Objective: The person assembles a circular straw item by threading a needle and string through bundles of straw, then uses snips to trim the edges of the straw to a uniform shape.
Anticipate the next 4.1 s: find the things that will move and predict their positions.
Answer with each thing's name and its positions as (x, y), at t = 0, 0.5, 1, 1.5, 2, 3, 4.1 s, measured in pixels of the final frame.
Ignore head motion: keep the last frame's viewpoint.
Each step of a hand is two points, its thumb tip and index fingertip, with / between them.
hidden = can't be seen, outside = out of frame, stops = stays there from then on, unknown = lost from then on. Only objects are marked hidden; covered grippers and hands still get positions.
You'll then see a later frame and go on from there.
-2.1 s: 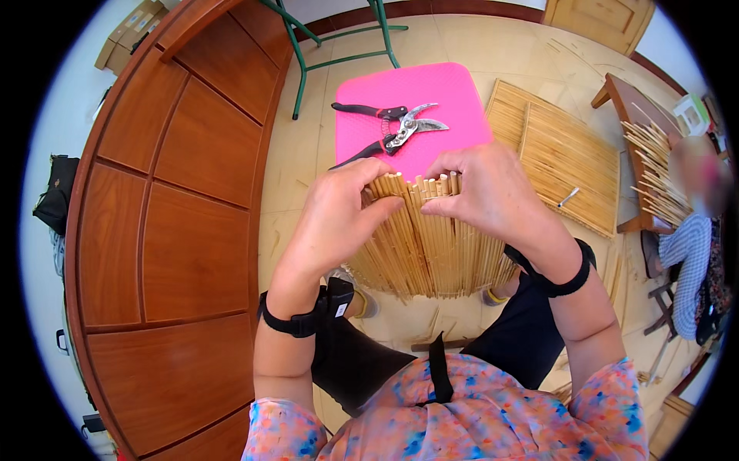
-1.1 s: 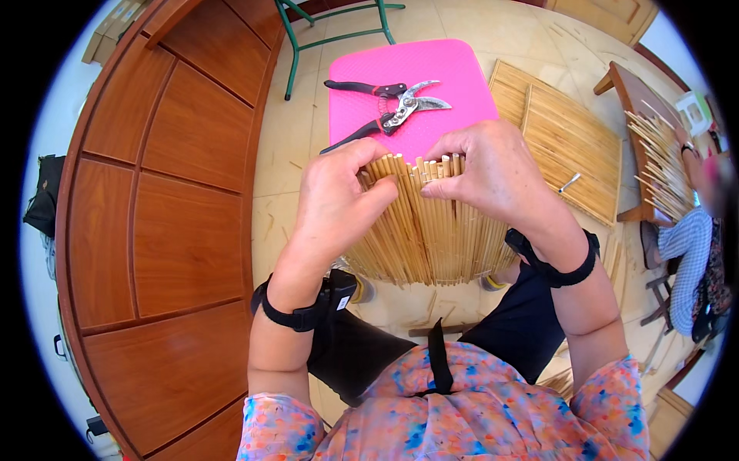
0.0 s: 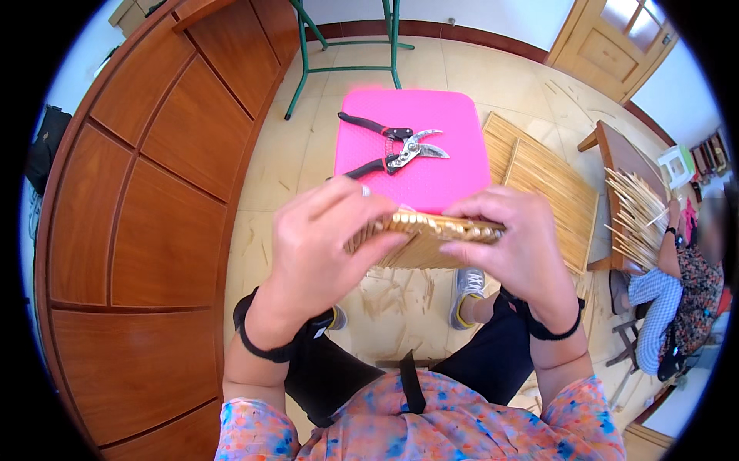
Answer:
round straw mat: (421, 240) (435, 256) (415, 258) (412, 263) (418, 256) (415, 262) (374, 231)
left hand: (393, 235)/(386, 211) (406, 264)/(396, 224) (396, 220)/(388, 190) (394, 215)/(380, 193) (399, 214)/(378, 194) (400, 215)/(379, 192) (351, 368)/(351, 393)
right hand: (450, 247)/(454, 215) (474, 273)/(486, 245) (448, 230)/(454, 202) (439, 223)/(444, 200) (437, 221)/(442, 199) (437, 226)/(442, 202) (493, 349)/(470, 347)

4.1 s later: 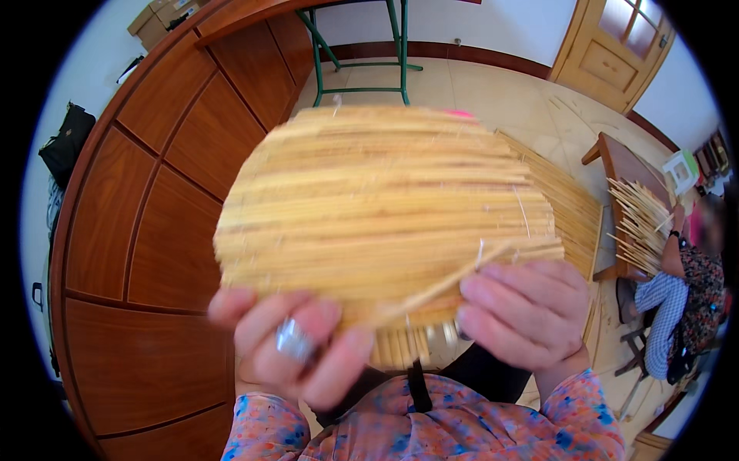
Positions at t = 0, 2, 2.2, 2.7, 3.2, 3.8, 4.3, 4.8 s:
round straw mat: (387, 213) (421, 190) (419, 189) (421, 189) (414, 169) (396, 111) (407, 125) (408, 131)
left hand: (366, 325)/(365, 333) (398, 279)/(405, 236) (397, 285)/(408, 240) (408, 279)/(410, 236) (382, 224)/(391, 195) (275, 160)/(290, 155) (294, 161)/(302, 154) (302, 158)/(306, 158)
right hand: (483, 315)/(462, 308) (438, 248)/(431, 242) (438, 248)/(429, 240) (440, 248)/(434, 239) (475, 220)/(452, 207) (512, 175)/(538, 155) (502, 170)/(503, 155) (498, 177)/(499, 163)

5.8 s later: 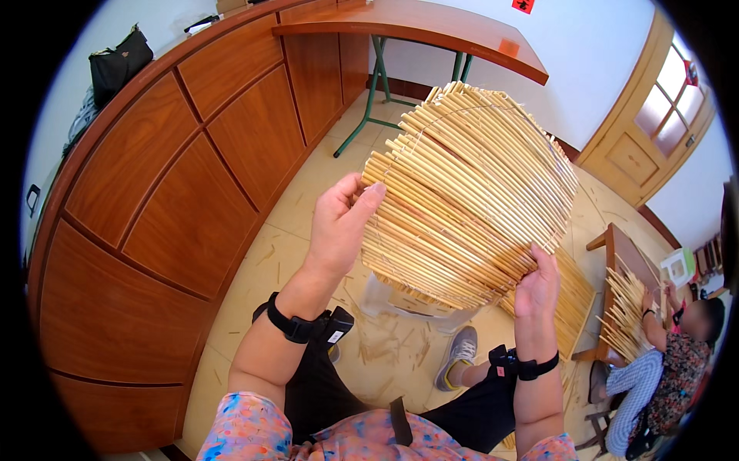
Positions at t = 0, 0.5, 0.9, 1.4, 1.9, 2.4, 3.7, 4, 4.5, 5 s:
round straw mat: (468, 196) (468, 201) (466, 201) (466, 207) (461, 205) (457, 205) (466, 195) (466, 183) (495, 166) (505, 162)
left hand: (381, 185)/(388, 187) (378, 182)/(391, 189) (360, 172)/(391, 183) (385, 190)/(394, 191) (360, 176)/(376, 178) (352, 176)/(366, 178) (373, 183)/(386, 193) (370, 184)/(389, 189) (412, 197)/(427, 193) (410, 187)/(426, 189)
right hand: (536, 244)/(537, 233) (535, 244)/(535, 235) (537, 243)/(535, 235) (534, 245)/(533, 236) (536, 241)/(531, 233) (537, 239)/(532, 227) (443, 323)/(444, 306) (406, 345)/(400, 325) (476, 250)/(474, 231) (487, 247)/(494, 221)

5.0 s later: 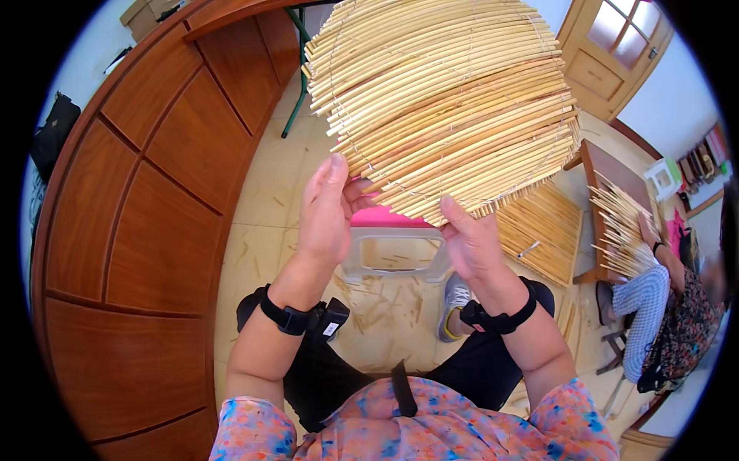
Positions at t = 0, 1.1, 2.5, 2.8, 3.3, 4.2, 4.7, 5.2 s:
round straw mat: (445, 98) (430, 105) (516, 90) (511, 92) (478, 88) (445, 89) (425, 109) (474, 115)
left hand: (339, 155)/(361, 150) (416, 205)/(418, 186) (345, 175)/(336, 160) (374, 185)/(369, 164) (347, 150)/(336, 123) unknown
right hand: (445, 198)/(449, 166) (435, 213)/(435, 188) (541, 165)/(527, 152) (535, 172)/(521, 160) (506, 176)/(503, 159) (478, 172)/(467, 167) (468, 186)/(464, 166) (486, 204)/(485, 182)

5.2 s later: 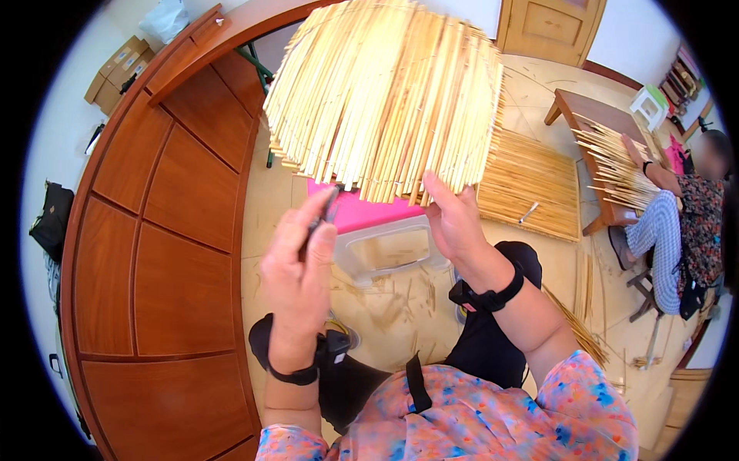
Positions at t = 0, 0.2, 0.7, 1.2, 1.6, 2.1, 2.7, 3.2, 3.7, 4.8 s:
round straw mat: (387, 98) (409, 102) (395, 114) (399, 110) (405, 106) (411, 103) (412, 96) (417, 94) (413, 98) (397, 108)
small thread snips: (320, 221) (355, 221) (365, 219) (365, 217) (366, 216) (370, 204) (373, 200) (365, 201) (369, 199) (353, 213)
left hand: (321, 222)/(320, 197) (362, 224)/(354, 199) (369, 224)/(358, 214) (368, 224)/(357, 217) (374, 218)/(361, 212) (372, 208)/(361, 205) (377, 203)/(367, 198) (375, 201)/(362, 200) (374, 202)/(361, 200) (359, 216)/(346, 206)
right hand: (425, 176)/(422, 156) (427, 183)/(431, 162) (414, 202)/(419, 182) (410, 204)/(411, 190) (413, 201)/(413, 186) (415, 192)/(415, 180) (417, 185)/(422, 167) (417, 183)/(420, 165) (413, 188)/(416, 172) (409, 191)/(412, 171)

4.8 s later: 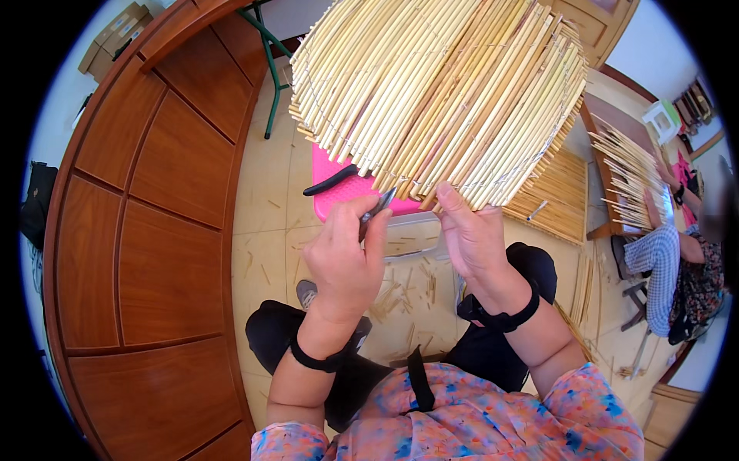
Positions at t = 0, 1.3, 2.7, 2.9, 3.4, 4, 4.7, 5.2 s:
round straw mat: (439, 90) (432, 93) (396, 97) (397, 93) (397, 93) (399, 97) (404, 98) (409, 93)
small thread snips: (376, 209) (383, 207) (357, 227) (358, 225) (353, 217) (354, 216) (345, 215) (344, 217)
left hand: (383, 213)/(369, 200) (390, 210)/(375, 205) (391, 209)/(391, 206) (382, 203)/(393, 203) (379, 198)/(386, 199) (391, 204)/(389, 202) (378, 197)/(379, 200) (375, 199)/(377, 203)
right hand: (444, 188)/(447, 164) (431, 200)/(435, 178) (420, 206)/(429, 165) (424, 206)/(433, 162) (417, 206)/(424, 165) (416, 205)/(422, 177) (425, 200)/(429, 167) (428, 200)/(435, 166)

